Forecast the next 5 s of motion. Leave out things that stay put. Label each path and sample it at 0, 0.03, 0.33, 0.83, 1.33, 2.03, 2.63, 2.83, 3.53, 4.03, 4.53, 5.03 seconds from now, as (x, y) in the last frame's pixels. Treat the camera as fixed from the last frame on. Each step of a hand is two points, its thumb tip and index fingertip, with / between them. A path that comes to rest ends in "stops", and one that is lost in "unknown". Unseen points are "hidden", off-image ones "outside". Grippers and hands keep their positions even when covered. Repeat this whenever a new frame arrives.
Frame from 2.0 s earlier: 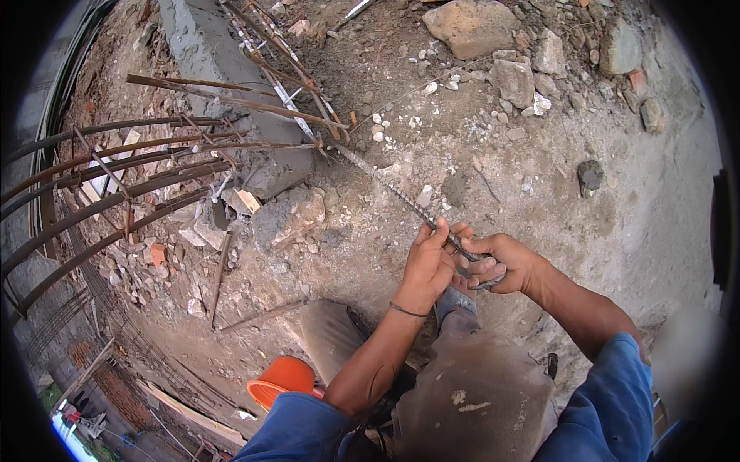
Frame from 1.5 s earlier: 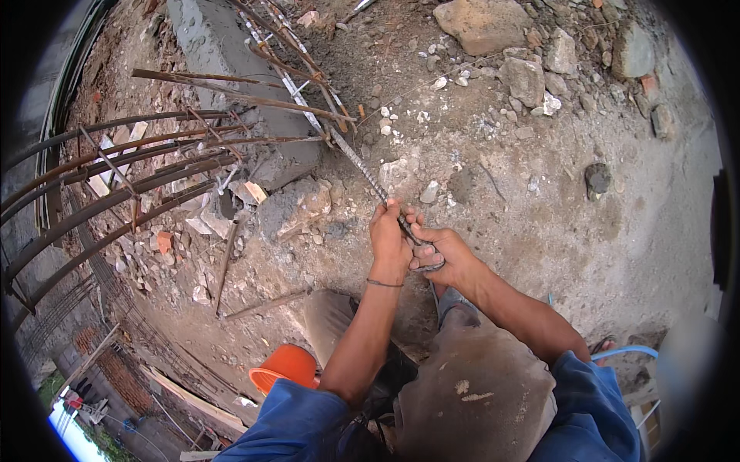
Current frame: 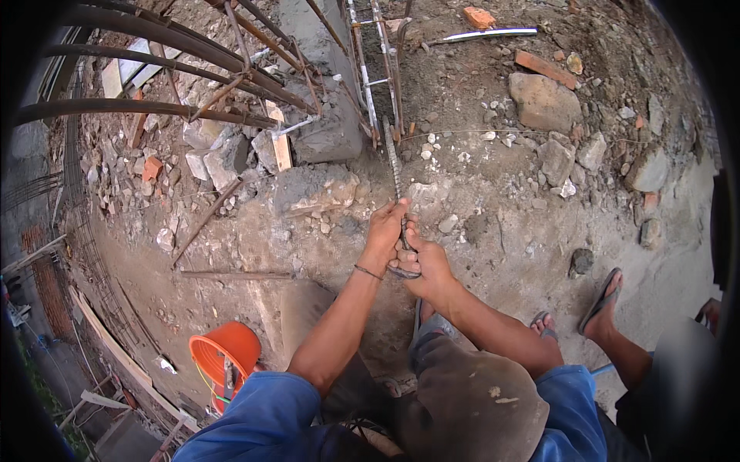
hooked rebar crowbar: (398, 191) (389, 186) (432, 228) (493, 233) (462, 259) (439, 309) (261, 354) (251, 340) (234, 334) (250, 358) (262, 373) (228, 353)
large flat concrete chunk: (316, 191) (316, 191) (316, 191) (316, 191) (316, 191) (316, 191) (316, 191) (316, 191) (316, 191) (307, 190) (203, 176) (210, 196)
left hand: (405, 212)/(414, 218) (396, 205)/(406, 210) (454, 265)/(464, 268) (480, 202)/(489, 208) (476, 258)/(481, 268) (453, 300)/(459, 309) (255, 335)/(277, 325) (238, 341)/(261, 329) (231, 323)/(257, 313) (256, 328)/(270, 324) (262, 345)/(270, 341) (232, 328)/(251, 325)
right hand: (412, 241)/(403, 246) (401, 234)/(393, 239) (468, 302)/(465, 316) (506, 266)/(516, 277) (499, 333)/(504, 340) (496, 369)/(503, 358) (398, 220)/(395, 213) (389, 169)/(387, 161) (377, 153)/(386, 149) (350, 164)/(361, 159) (196, 164)/(218, 147) (369, 169)/(377, 166)

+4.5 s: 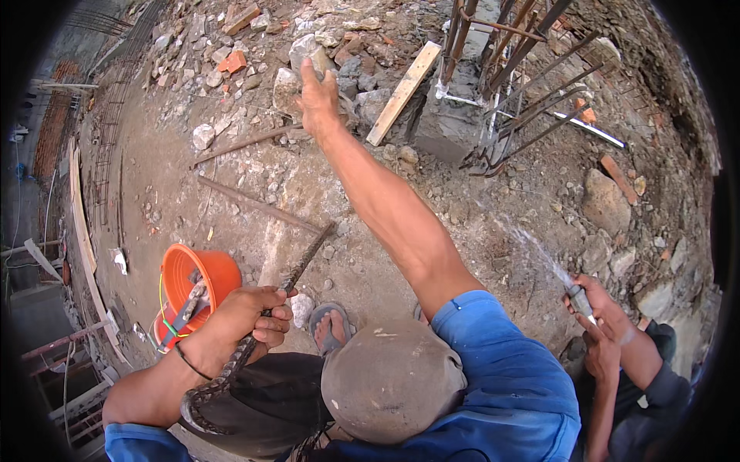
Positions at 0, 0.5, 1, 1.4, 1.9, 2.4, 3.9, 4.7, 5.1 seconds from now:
hooked rebar crowbar: (261, 327) (236, 284) (238, 265) (241, 254) (235, 261) (242, 256) (233, 275) (279, 250) (275, 235)
large flat concrete chunk: (294, 95) (288, 117) (288, 117) (288, 117) (288, 117) (288, 117) (288, 117) hidden hidden
left hand: (280, 294)/(290, 294) (259, 256)/(281, 265) (239, 249)/(274, 262) (235, 237)/(271, 251) (242, 240)/(277, 255) (245, 235)/(280, 252) (256, 255)/(287, 263) (232, 228)/(268, 247) (241, 219)/(237, 216)
right hand: (306, 75)/(327, 79) (441, 184)/(446, 185) (392, 153)/(410, 164) (408, 177)/(411, 171) (432, 181)/(448, 175) (403, 182)/(418, 176) (579, 162)/(569, 168) (502, 102)/(491, 112) (500, 89)/(490, 97)

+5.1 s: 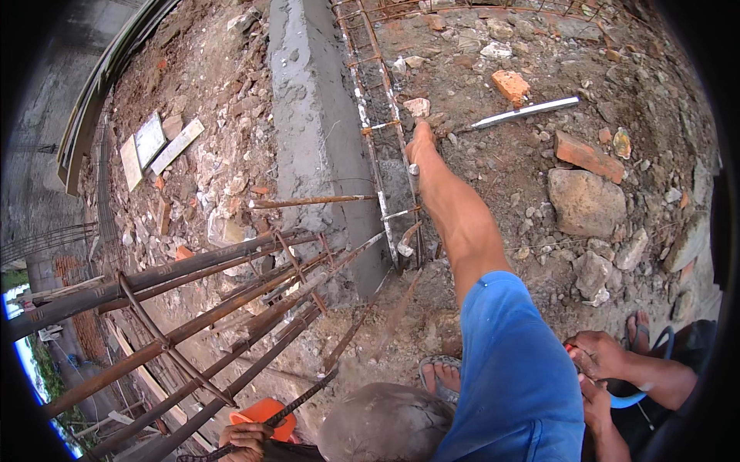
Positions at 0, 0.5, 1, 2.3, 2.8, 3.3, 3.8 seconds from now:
hooked rebar crowbar: (272, 423) (267, 429) (271, 432) (268, 430) (269, 438) (277, 433) (280, 425)
left hand: (247, 423)/(243, 426) (239, 425)/(239, 423) (241, 428)/(239, 430) (246, 428)/(271, 426) (239, 432)/(247, 431) (241, 434)/(244, 440) (245, 434)/(246, 438)
right hand: (414, 121)/(412, 131) (462, 54)/(463, 61) (415, 137)/(400, 120) (424, 139)/(422, 146) (424, 104)/(416, 107) (408, 157)/(407, 150) (383, 134)/(383, 112)

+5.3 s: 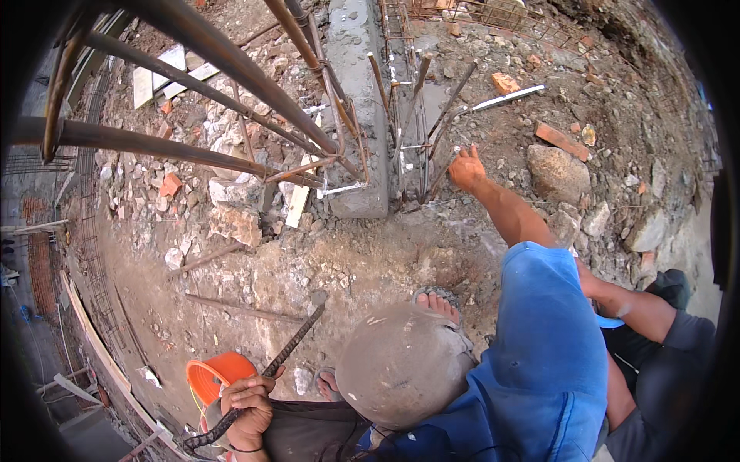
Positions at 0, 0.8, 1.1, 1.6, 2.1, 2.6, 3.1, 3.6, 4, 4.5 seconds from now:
hooked rebar crowbar: (264, 379) (273, 404) outside outside outside (118, 455) (117, 405) (95, 382) (74, 331) (61, 265)
left hand: (248, 381)/(280, 369) (266, 385)/(269, 388) outside outside outside (118, 453)/(118, 455) (119, 404)/(118, 407) (97, 382)/(97, 383) (66, 325)/(74, 326) (57, 271)/(65, 261)
right hand: (455, 175)/(447, 165) (390, 279)/(390, 271) (217, 305)/(223, 300) unknown

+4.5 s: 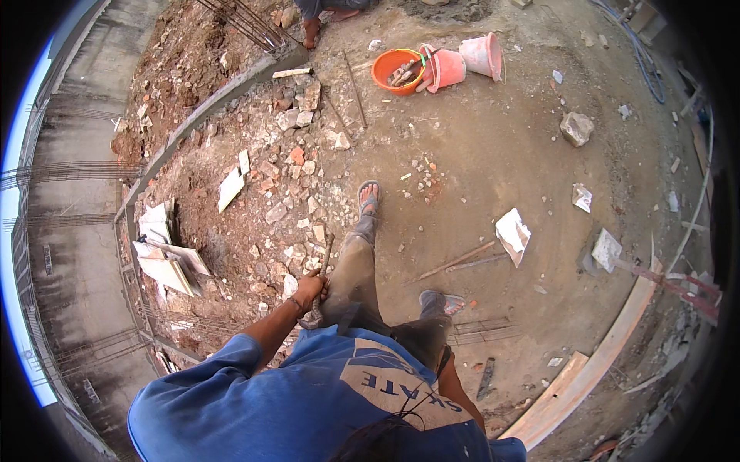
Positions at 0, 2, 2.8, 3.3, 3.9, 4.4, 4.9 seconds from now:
hooked rebar crowbar: (323, 271) (315, 213) (342, 172) (371, 214) (487, 312) (489, 338) (492, 348)
long rusty rebar bending bar: (338, 114) (425, 180) (484, 407) outside (547, 459) (594, 393) (574, 348)
left hand: (327, 279)/(323, 270) (312, 205)/(310, 207) (354, 174)/(349, 173) (395, 234)/(395, 240) (516, 317)/(514, 323) (507, 335)/(507, 338) (505, 345)/(504, 347)
right hand: (443, 340)/(433, 341) (435, 231)/(430, 234) (519, 380)/(498, 376) outside outside (590, 414)/(585, 407) (573, 348)/(567, 346)

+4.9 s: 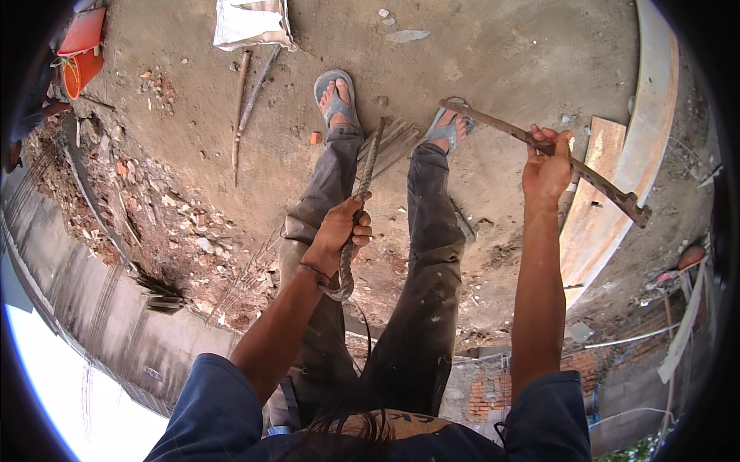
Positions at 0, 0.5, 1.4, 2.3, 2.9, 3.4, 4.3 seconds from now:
hooked rebar crowbar: (360, 206) (260, 153) (186, 81) stops
long rusty rebar bending bar: (550, 151) (533, 151) (526, 148) (502, 172) (501, 174) (504, 183) (503, 182)
short grey rebar bending bar: (259, 89) (259, 89) (258, 91) (243, 174) (300, 114) (302, 115) (344, 159)
left hand: (359, 200)/(368, 200) (264, 178)/(253, 163) (266, 92)/(262, 80) (234, 179)/(243, 179) (299, 132)/(311, 144) (318, 102)/(323, 101) (346, 164)/(361, 175)
right hand: (571, 134)/(551, 130) (566, 139)/(545, 138) (563, 141)/(544, 138) (522, 163)/(506, 159) (521, 165)/(503, 161) (531, 180)/(512, 173) (527, 180)/(512, 170)

